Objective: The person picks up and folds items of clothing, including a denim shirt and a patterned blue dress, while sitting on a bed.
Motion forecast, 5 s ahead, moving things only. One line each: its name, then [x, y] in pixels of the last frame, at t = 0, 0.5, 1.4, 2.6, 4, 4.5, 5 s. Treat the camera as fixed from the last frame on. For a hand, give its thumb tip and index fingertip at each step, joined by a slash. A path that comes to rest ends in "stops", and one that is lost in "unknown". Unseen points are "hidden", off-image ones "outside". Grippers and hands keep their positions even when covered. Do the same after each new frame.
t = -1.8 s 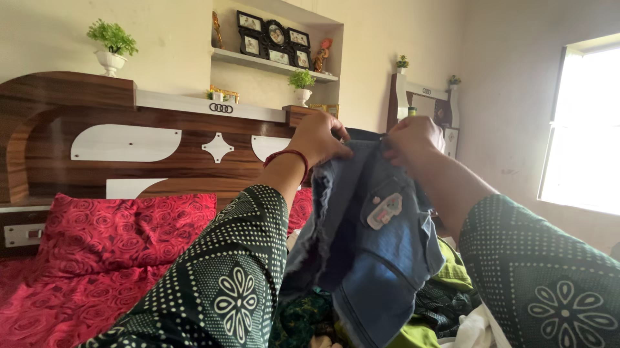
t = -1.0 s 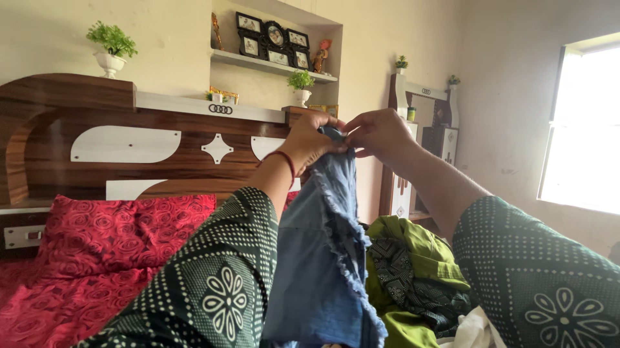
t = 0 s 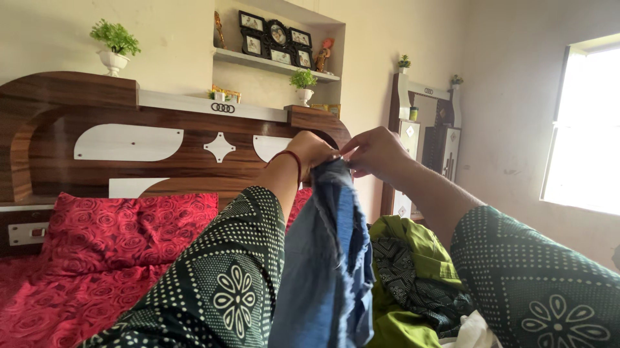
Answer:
blue denim shirt: [327, 259] [342, 253] [347, 248] [350, 244] [343, 250] [346, 249] [327, 230]
left hand: [340, 156]/[329, 159] [336, 139]/[336, 138] [341, 130]/[342, 126] [352, 121]/[349, 117] [354, 140]/[350, 134] [354, 141]/[349, 138] [319, 110]/[317, 108]
right hand: [345, 163]/[343, 154] [348, 153]/[347, 148] [348, 146]/[347, 143] [359, 128]/[360, 125] [359, 142]/[363, 141] [357, 139]/[355, 137] [370, 191]/[351, 184]

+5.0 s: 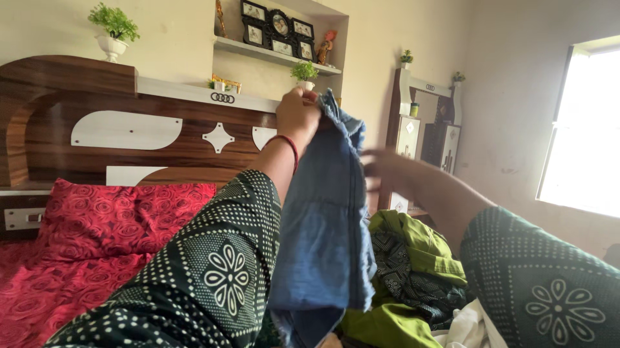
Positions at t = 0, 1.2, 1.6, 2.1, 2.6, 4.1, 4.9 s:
blue denim shirt: [325, 222] [349, 221] [355, 224] [336, 194] [328, 220] [334, 230] [336, 224]
left hand: [318, 103]/[316, 100] [315, 138]/[334, 164] [315, 136]/[325, 137] [307, 116]/[314, 99] [292, 96]/[295, 82] [327, 110]/[316, 126] [327, 113]/[320, 119]
right hand: [368, 184]/[348, 177] [360, 115]/[362, 113] [352, 127]/[356, 118] [364, 120]/[357, 113] [341, 168]/[333, 168] [356, 154]/[349, 159] [361, 142]/[354, 151]

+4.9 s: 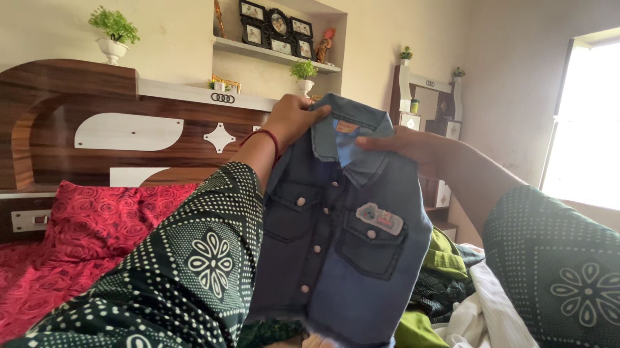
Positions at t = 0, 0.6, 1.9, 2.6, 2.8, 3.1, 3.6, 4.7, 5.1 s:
blue denim shirt: [337, 222] [366, 226] [353, 230] [333, 223] [336, 237] [352, 220] [342, 199] [332, 200] [364, 223]
left hand: [327, 111]/[321, 118] [342, 144]/[341, 130] [336, 151]/[330, 143] [314, 124]/[305, 118] [325, 145]/[306, 133] [340, 136]/[331, 123] [322, 118]/[325, 115] [352, 115]/[352, 102] [341, 160]/[340, 142]
right hand: [362, 140]/[354, 149] [356, 136]/[352, 133] [335, 148]/[336, 150] [349, 143]/[346, 147] [349, 143]/[360, 151] [346, 130]/[352, 136] [346, 132]/[372, 142] [345, 121]/[347, 108] [354, 131]/[362, 116]

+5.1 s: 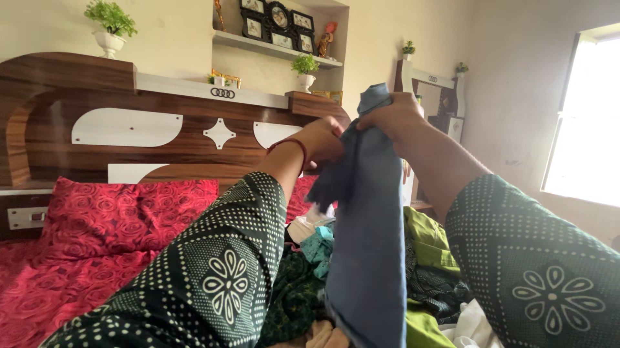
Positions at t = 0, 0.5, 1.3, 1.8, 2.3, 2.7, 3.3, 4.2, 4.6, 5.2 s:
blue denim shirt: [368, 222] [382, 220] [399, 221] [371, 218] [327, 212] [332, 212] [364, 227] [385, 219] [360, 211] [353, 189]
left hand: [345, 157]/[344, 138] [349, 173]/[347, 142] [385, 142]/[373, 144] [312, 132]/[312, 119] [316, 107]/[326, 87] [344, 114]/[345, 91] [329, 150]/[334, 130] [352, 178]/[365, 169] [363, 140]/[363, 141] [329, 97]/[334, 110]
right hand: [359, 127]/[368, 111] [374, 122]/[388, 103] [387, 117]/[406, 110] [393, 132]/[402, 118] [368, 168]/[372, 146] [356, 180]/[355, 170] [376, 150]/[381, 157] [389, 94]/[386, 100] [393, 76]/[389, 93] [381, 102]/[372, 125]

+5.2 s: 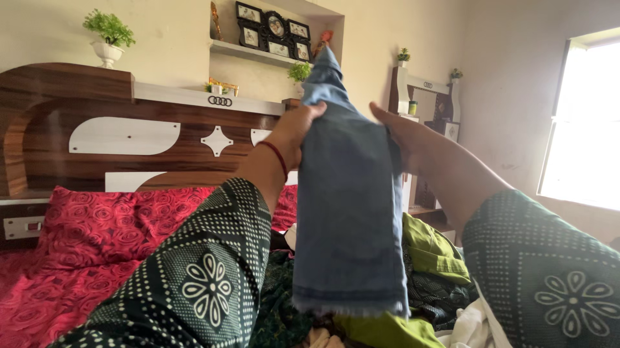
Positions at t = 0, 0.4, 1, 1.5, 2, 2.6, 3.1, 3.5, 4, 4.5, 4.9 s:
blue denim shirt: [349, 193] [341, 183] [335, 168] [341, 147] [343, 157] [379, 173] [390, 200] [373, 183] [318, 232] [340, 231] [357, 241]
left hand: [324, 103]/[329, 116] [298, 92]/[304, 100] [345, 107]/[344, 112] [331, 89]/[293, 56] [331, 101]/[334, 122] [337, 132]/[337, 129] [386, 177]/[384, 127] [332, 109]/[334, 96] [345, 136]/[336, 130] [338, 137]/[336, 123] [355, 150]/[357, 136]
right hand: [374, 107]/[366, 131] [350, 111]/[337, 126] [363, 94]/[360, 106] [350, 108]/[351, 99] [367, 102]/[361, 111] [403, 116]/[385, 119] [393, 106]/[376, 117] [380, 100]/[360, 128] [348, 115]/[343, 116] [363, 138]/[356, 140] [360, 134]/[354, 131]

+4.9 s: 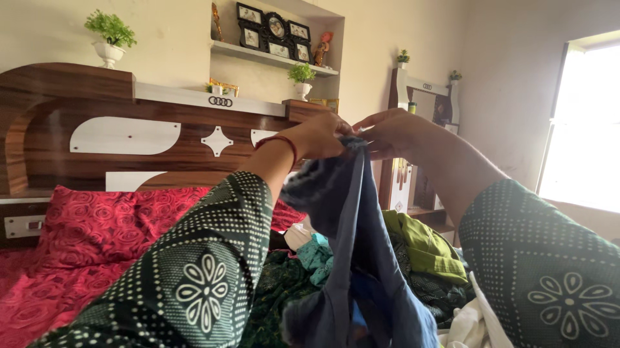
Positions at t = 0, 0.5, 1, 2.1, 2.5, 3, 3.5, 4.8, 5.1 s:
blue denim shirt: [356, 242] [315, 236] [356, 198] [359, 204] [354, 230] [307, 223] [329, 179] [328, 179] [320, 201]
left hand: [355, 151]/[357, 137] [338, 137]/[344, 131] [321, 124]/[307, 117] [292, 112]/[300, 126] [335, 174]/[343, 179] [297, 143]/[295, 150] [301, 83]/[296, 95] [300, 78]/[300, 95] [332, 111]/[334, 122]
right hand: [360, 134]/[354, 132] [346, 146]/[346, 137] [375, 106]/[376, 101] [352, 131]/[339, 139] [365, 156]/[351, 162] [330, 158]/[321, 168] [347, 101]/[336, 114] [381, 143]/[357, 111] [323, 148]/[322, 148]

